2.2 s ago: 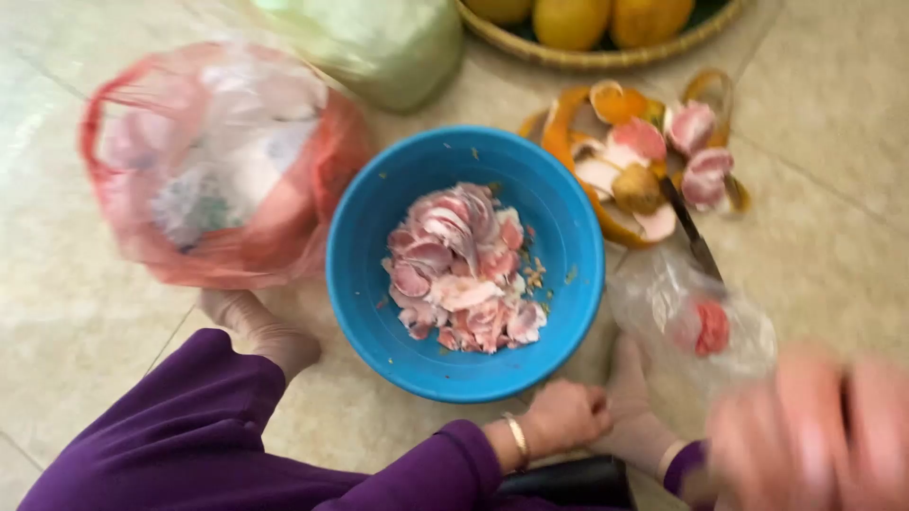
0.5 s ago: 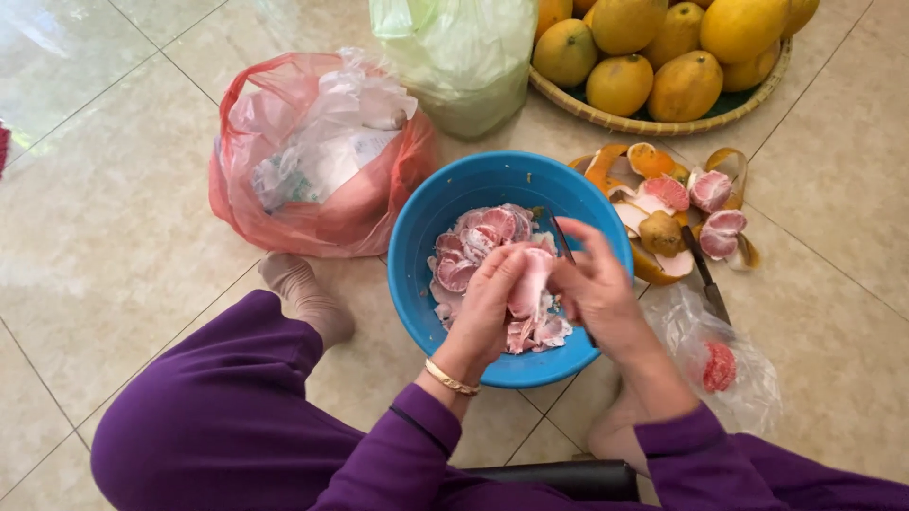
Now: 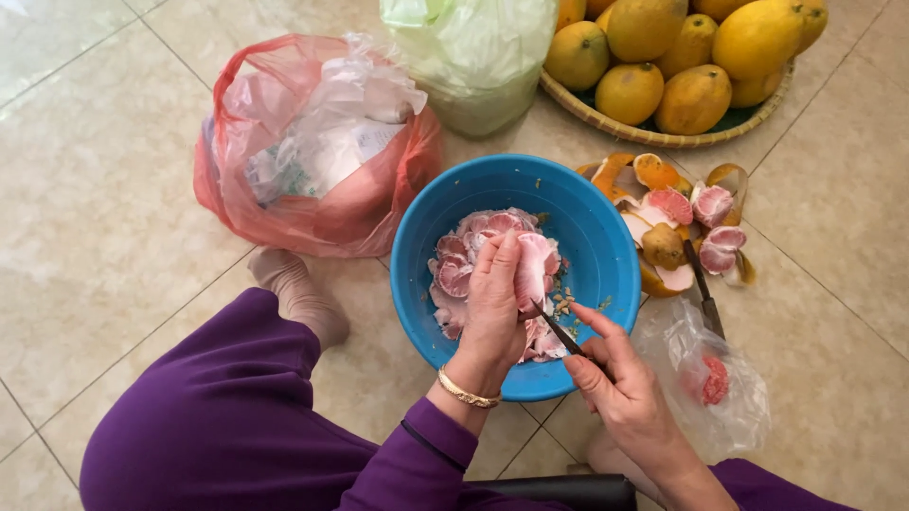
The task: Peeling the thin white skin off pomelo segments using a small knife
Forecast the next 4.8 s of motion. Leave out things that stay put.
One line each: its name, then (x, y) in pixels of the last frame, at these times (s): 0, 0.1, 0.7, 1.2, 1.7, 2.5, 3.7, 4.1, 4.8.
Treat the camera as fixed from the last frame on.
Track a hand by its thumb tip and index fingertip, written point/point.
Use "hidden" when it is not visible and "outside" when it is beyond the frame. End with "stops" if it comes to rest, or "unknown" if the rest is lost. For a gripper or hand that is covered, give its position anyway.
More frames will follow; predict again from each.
small dark-handled knife: (572, 345) (571, 343) (589, 333) (601, 309) (609, 305) (639, 332) (616, 343) (613, 341) (635, 344)
pink pomelo segment: (533, 270) (533, 269) (554, 281) (586, 293) (584, 297) (575, 305) (588, 314) (579, 312) (592, 323)
left hand: (511, 241)/(522, 239) (513, 242)/(524, 238) (534, 253)/(543, 259) (570, 265)/(578, 265) (568, 268)/(577, 269) (578, 273)/(597, 266) (587, 282)/(607, 272) (576, 279)/(591, 268) (595, 288)/(607, 281)
right hand: (572, 367)/(573, 312) (570, 363)/(573, 309) (578, 356)/(595, 300) (594, 331)/(612, 276) (600, 329)/(601, 279) (642, 365)/(662, 281) (607, 371)/(627, 292) (598, 368)/(621, 293) (615, 379)/(641, 310)

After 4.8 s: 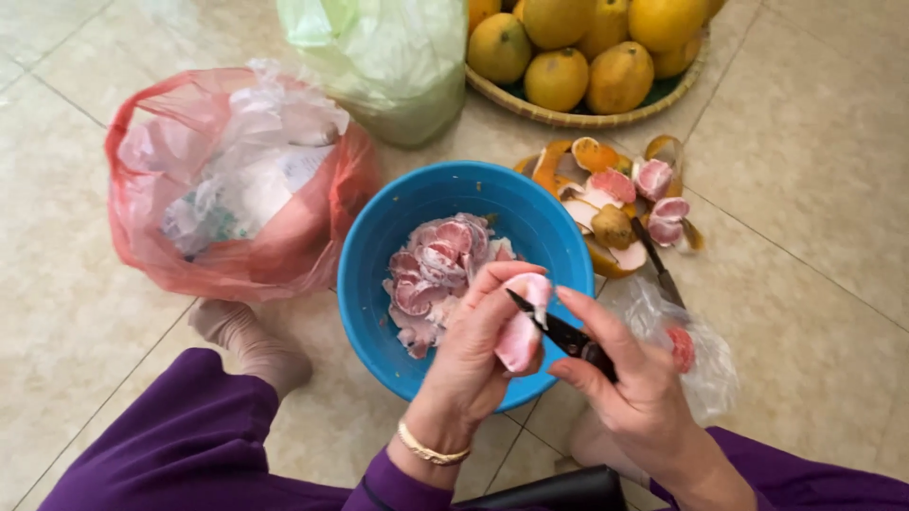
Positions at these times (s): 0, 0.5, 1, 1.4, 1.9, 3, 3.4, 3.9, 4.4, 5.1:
small dark-handled knife: (567, 336) (574, 327) (615, 333) (599, 307) (562, 300) (575, 298) (548, 317) (569, 296) (582, 282) (557, 300)
pink pomelo segment: (523, 321) (527, 330) (528, 331) (532, 333) (508, 306) (513, 294) (506, 282) (495, 295) (506, 302) (443, 274)
left hand: (520, 285)/(531, 275) (526, 296)/(548, 273) (529, 306)/(538, 286) (525, 292)/(549, 286) (488, 265)/(509, 279) (494, 270)/(517, 254) (487, 279)/(492, 241) (468, 270)/(489, 253) (505, 276)/(515, 269) (419, 250)/(434, 233)
right hand: (553, 375)/(567, 300) (581, 351)/(559, 308) (630, 330)/(600, 295) (592, 249)/(579, 298) (527, 312)/(531, 303) (550, 304)/(550, 305) (519, 312)/(528, 313) (554, 308)/(551, 307) (542, 283)/(557, 288) (527, 318)/(541, 269)

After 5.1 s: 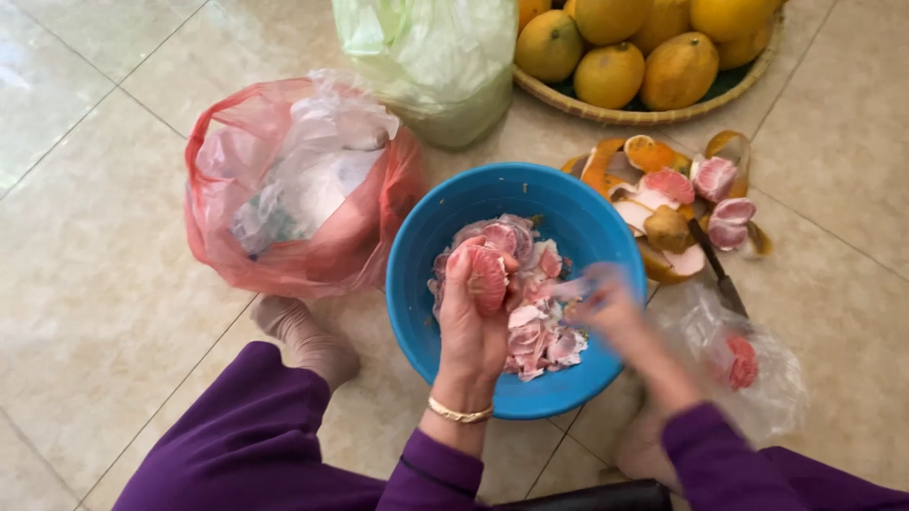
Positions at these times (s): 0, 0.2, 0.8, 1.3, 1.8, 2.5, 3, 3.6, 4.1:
small dark-handled knife: (600, 303) (594, 306) (636, 264) (630, 266) (610, 278) (617, 284) (575, 313) (653, 282) (573, 285)
pink pomelo segment: (483, 277) (490, 273) (555, 273) (565, 288) (557, 302) (560, 308) (509, 284) (503, 288) (521, 271)
left hand: (459, 253)/(474, 236) (490, 258)/(481, 237) (538, 281)/(535, 257) (541, 280)/(577, 266) (546, 280)/(562, 275) (546, 281)/(564, 281) (511, 266)/(517, 255) (501, 262)/(512, 257) (500, 263)/(513, 233)
right hand: (568, 320)/(583, 271) (561, 299)/(569, 295) (584, 275)/(586, 260) (593, 284)/(589, 273) (581, 295)/(575, 290) (579, 292)/(590, 294) (540, 307)/(550, 310) (603, 269)/(625, 266) (521, 292)/(538, 279)

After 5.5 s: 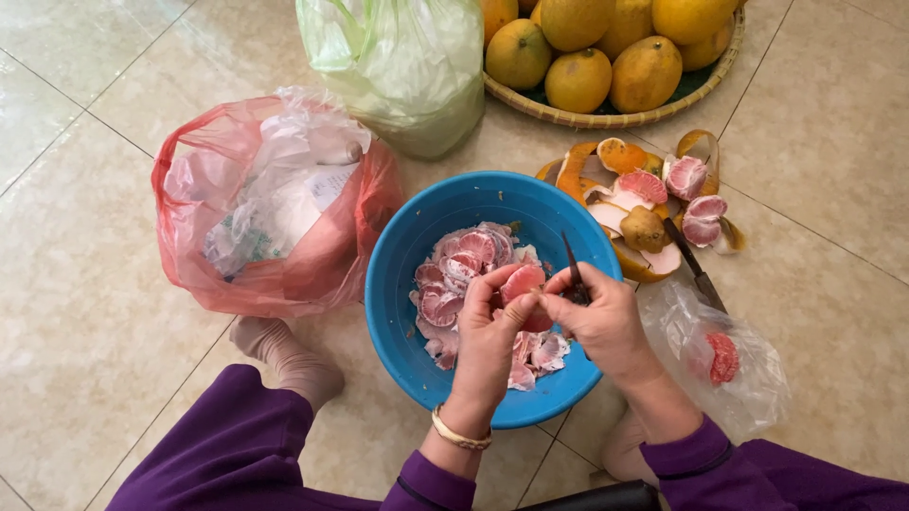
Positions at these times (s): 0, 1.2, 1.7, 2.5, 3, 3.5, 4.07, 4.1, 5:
small dark-handled knife: (577, 285) (590, 293) (591, 291) (584, 299) (559, 293) (574, 299) (562, 300) (562, 300) (603, 320)
pink pomelo segment: (524, 294) (535, 310) (530, 292) (521, 300) (532, 292) (539, 293) (530, 293) (530, 293) (494, 310)
left hand: (538, 294)/(521, 266) (516, 298)/(529, 277) (528, 294)/(521, 267) (506, 289)/(518, 269) (546, 315)/(521, 263) (543, 321)/(529, 258) (533, 315)/(525, 257) (534, 315)/(525, 257) (457, 273)/(504, 264)
right hand: (538, 303)/(550, 292) (559, 304)/(557, 294) (555, 301)/(562, 283) (551, 306)/(552, 299) (542, 304)/(554, 308) (538, 320)/(557, 315) (535, 310)/(555, 314) (536, 310)/(555, 314) (602, 293)/(599, 246)

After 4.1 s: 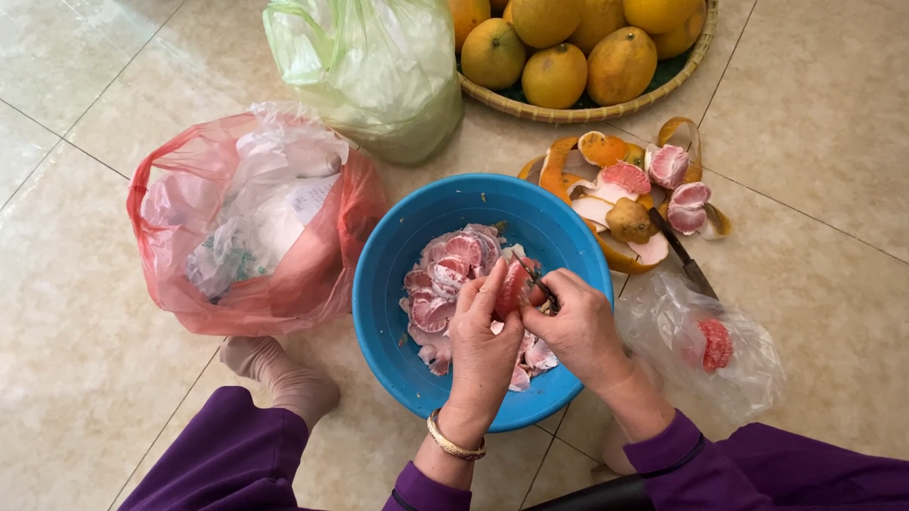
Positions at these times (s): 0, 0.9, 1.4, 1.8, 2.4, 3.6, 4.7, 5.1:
small dark-handled knife: (544, 295) (584, 313) (522, 361) (520, 358) (496, 351) (511, 362) (543, 362) (513, 365)
pink pomelo segment: (511, 290) (477, 309) (465, 305) (471, 302) (474, 303) (460, 304) (479, 315) (472, 313)
left hand: (516, 312)/(503, 254) (438, 274)/(485, 262) (433, 272)/(461, 264) (436, 271)/(474, 282) (440, 273)/(480, 267) (420, 276)/(448, 277) (434, 291)/(459, 279) (426, 292)/(458, 282)
right hand: (519, 306)/(538, 309) (581, 286)/(576, 239) (533, 389)/(521, 328) (520, 387)/(507, 327) (511, 380)/(487, 330) (515, 392)/(503, 319) (532, 372)/(510, 316) (513, 396)/(501, 328)

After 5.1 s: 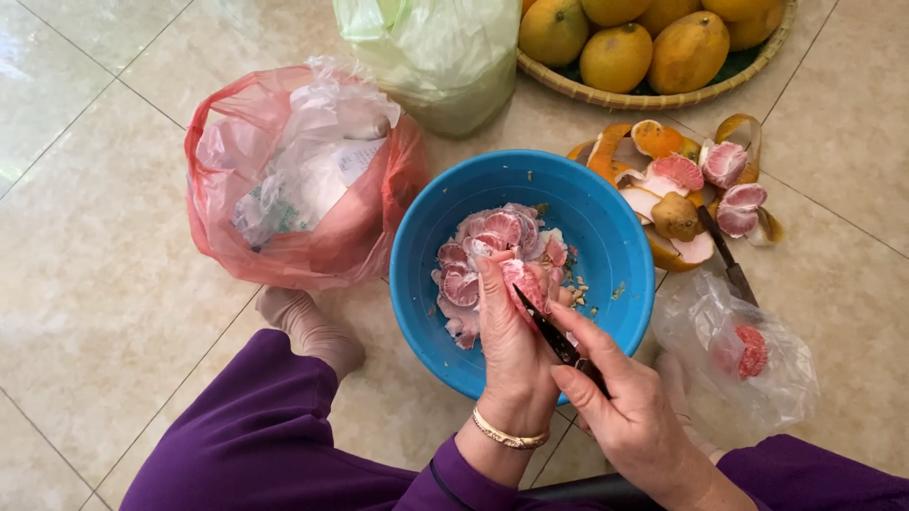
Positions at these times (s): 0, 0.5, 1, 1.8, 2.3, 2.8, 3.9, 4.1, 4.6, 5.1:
small dark-handled knife: (564, 348) (572, 346) (576, 356) (585, 374) (596, 392) (630, 397) (683, 378) (615, 330) (607, 369) (593, 358)
pink pomelo segment: (524, 291) (528, 298) (534, 308) (557, 313) (559, 328) (587, 336) (549, 319) (548, 321) (521, 321) (536, 310)
left hand: (480, 265)/(511, 259) (484, 268)/(520, 238) (494, 294)/(525, 270) (519, 312)/(543, 282) (510, 328)/(539, 293) (567, 356)/(576, 320) (508, 277)/(563, 230) (513, 278)/(558, 237) (487, 291)/(538, 275) (517, 295)/(531, 278)
right hand: (561, 379)/(554, 309) (577, 380)/(564, 303) (588, 392)/(571, 311) (592, 406)/(580, 322) (598, 424)/(585, 334) (621, 435)/(606, 358) (643, 372)/(633, 328) (586, 358)/(591, 331) (576, 337)/(582, 345) (606, 399)/(587, 361)

